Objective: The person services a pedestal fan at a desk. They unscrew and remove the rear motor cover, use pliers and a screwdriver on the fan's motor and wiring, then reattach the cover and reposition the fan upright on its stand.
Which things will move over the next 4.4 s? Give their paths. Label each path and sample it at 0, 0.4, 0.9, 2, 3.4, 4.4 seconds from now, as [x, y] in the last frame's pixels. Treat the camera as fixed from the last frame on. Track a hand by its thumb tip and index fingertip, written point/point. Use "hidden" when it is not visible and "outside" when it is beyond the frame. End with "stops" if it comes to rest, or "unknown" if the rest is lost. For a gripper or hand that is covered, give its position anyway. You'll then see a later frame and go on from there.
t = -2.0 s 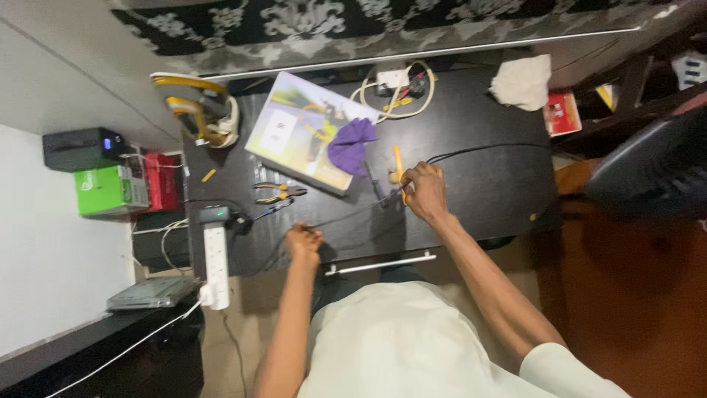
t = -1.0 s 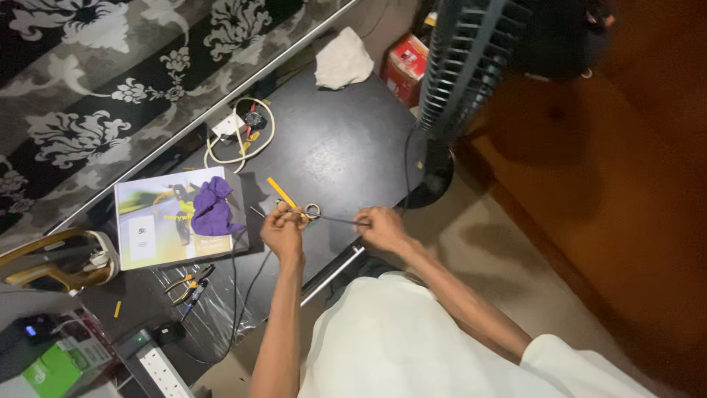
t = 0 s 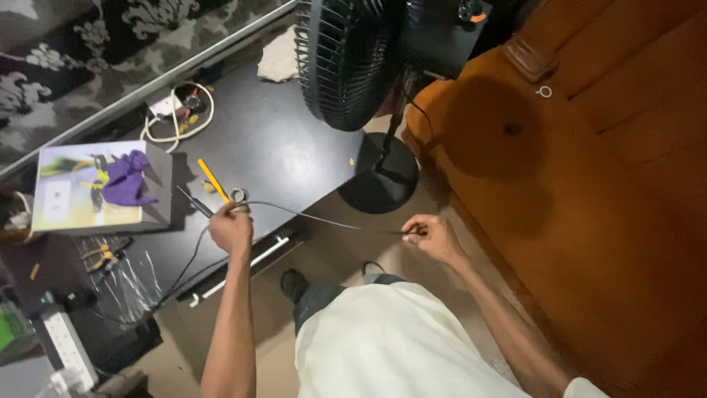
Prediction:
black power cord with plug: [320, 219] [344, 212] [311, 229] [338, 224] [249, 257] [212, 264]
left hand: [244, 208]/[239, 204] [357, 248]/[328, 227] [290, 240]/[301, 245] [317, 239]/[314, 242] [235, 259]/[234, 262] [172, 271]/[170, 273]
right hand: [406, 239]/[405, 233] [364, 207]/[366, 204] [370, 185]/[388, 178] [363, 198]/[357, 199] [357, 246]/[355, 246] [256, 239]/[236, 229]

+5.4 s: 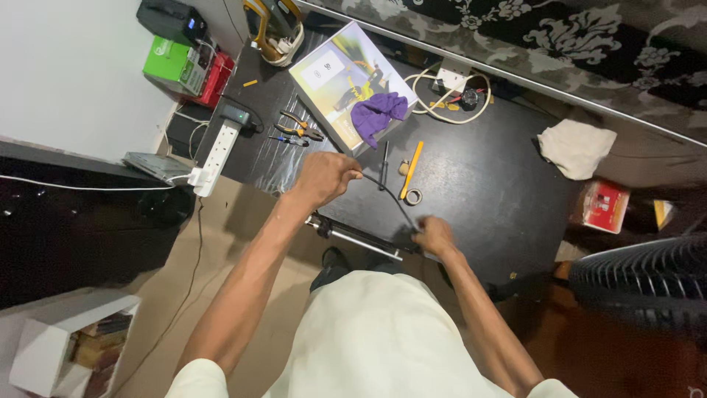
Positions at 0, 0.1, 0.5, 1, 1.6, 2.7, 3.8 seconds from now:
black power cord with plug: [387, 190] [387, 189] [356, 184] [313, 196] [227, 177] [236, 146] [264, 224]
left hand: [361, 174]/[358, 172] [364, 177]/[364, 173] [346, 189]/[342, 187] [278, 188]/[280, 176] [221, 193]/[225, 186] [234, 157]/[243, 156] [260, 183]/[265, 179]
right hand: [412, 237]/[417, 223] [403, 220]/[406, 194] [371, 184]/[367, 193] [364, 206]/[357, 221] [244, 164]/[237, 156] [248, 150]/[254, 136] [291, 267]/[291, 284]

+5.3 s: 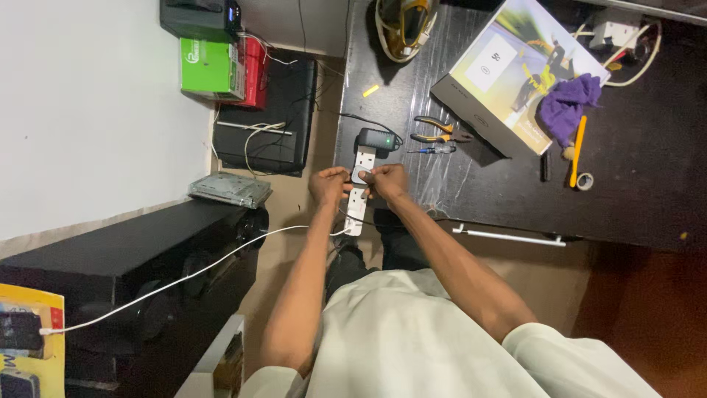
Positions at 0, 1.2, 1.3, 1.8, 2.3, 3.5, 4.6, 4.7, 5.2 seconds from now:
black power cord with plug: [362, 219] [354, 215] [354, 216] [373, 239] outside stops
black pedestal fan: [583, 243] [583, 243] [583, 243] [583, 243] [583, 243] [583, 243] outside outside outside
left hand: [348, 168]/[346, 166] [363, 165]/[357, 165] [363, 165]/[358, 166] [360, 173]/[341, 163] [461, 270]/[462, 258] outside outside outside outside
right hand: [357, 169]/[365, 176] [354, 171]/[367, 182] [353, 170]/[368, 180] [380, 188]/[380, 189] [484, 292]/[475, 280] outside outside outside outside

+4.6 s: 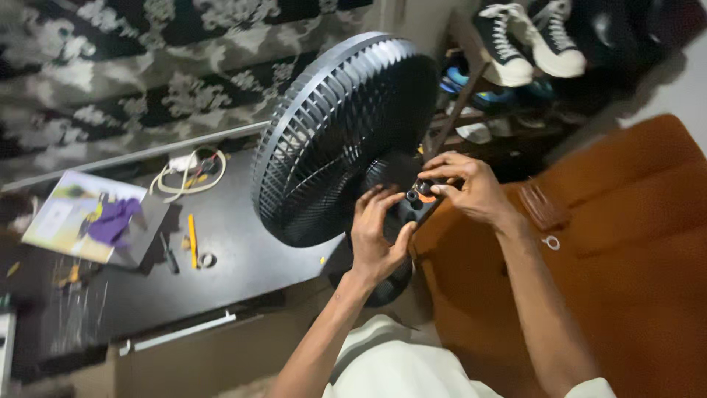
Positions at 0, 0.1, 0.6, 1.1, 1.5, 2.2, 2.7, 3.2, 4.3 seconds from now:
black pedestal fan: [359, 149] [353, 143] [353, 133] [359, 134] [361, 135] [358, 134] [357, 134] [357, 134] [356, 144]
left hand: [410, 223]/[401, 197] [415, 220]/[403, 190] [411, 216]/[396, 187] [409, 219]/[396, 189] [410, 220]/[397, 191] [411, 222]/[398, 188] [411, 222]/[398, 189] [410, 222]/[398, 187] [376, 231]/[377, 224]
right hand: [436, 189]/[421, 174] [433, 187]/[417, 172] [418, 189]/[413, 172] [412, 192]/[420, 178] [418, 189]/[421, 175] [418, 192]/[422, 171] [420, 191]/[421, 173] [419, 191]/[421, 172] [460, 190]/[440, 187]

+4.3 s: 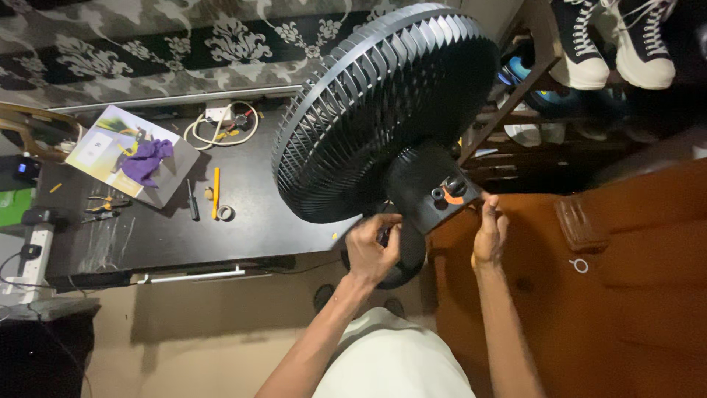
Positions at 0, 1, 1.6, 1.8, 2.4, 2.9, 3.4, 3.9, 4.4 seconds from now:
black pedestal fan: [392, 127] [386, 155] [386, 155] [386, 155] [386, 155] [386, 155] [386, 155] [388, 160] [391, 162]
left hand: [394, 226]/[396, 219] [394, 252]/[397, 245] [411, 281]/[408, 271] [393, 298]/[388, 288] [341, 350]/[338, 338] [339, 370]/[338, 355] [314, 348]/[312, 335] [311, 312]/[309, 303] [318, 304]/[314, 296]
right hand: [496, 199]/[474, 191] [470, 239]/[479, 225] [402, 256]/[393, 256] [388, 258]/[380, 257] [360, 280]/[354, 277] [350, 323]/[346, 319] [352, 268]/[352, 263] [353, 228]/[353, 219] [375, 214]/[366, 216]

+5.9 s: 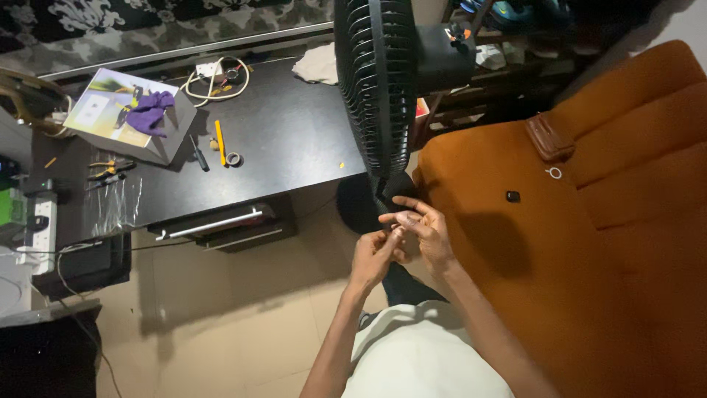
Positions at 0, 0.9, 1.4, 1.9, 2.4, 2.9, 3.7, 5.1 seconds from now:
black-handled screwdriver: [199, 155] [199, 155] [199, 155] [199, 155] [190, 150] [192, 164] [225, 166] [234, 141]
left hand: [398, 231]/[405, 244] [400, 256]/[403, 259] [315, 229]/[316, 232] [213, 170]/[218, 175] [182, 177]/[185, 177] [175, 151]/[173, 149] [215, 161]/[217, 159] [166, 189]/[175, 184]
right hand: [403, 217]/[397, 203] [403, 217]/[390, 215] [307, 195]/[296, 198] [224, 155]/[220, 155] [177, 150]/[191, 146] [187, 162]/[185, 163] [221, 162]/[221, 163] [167, 182]/[169, 175]

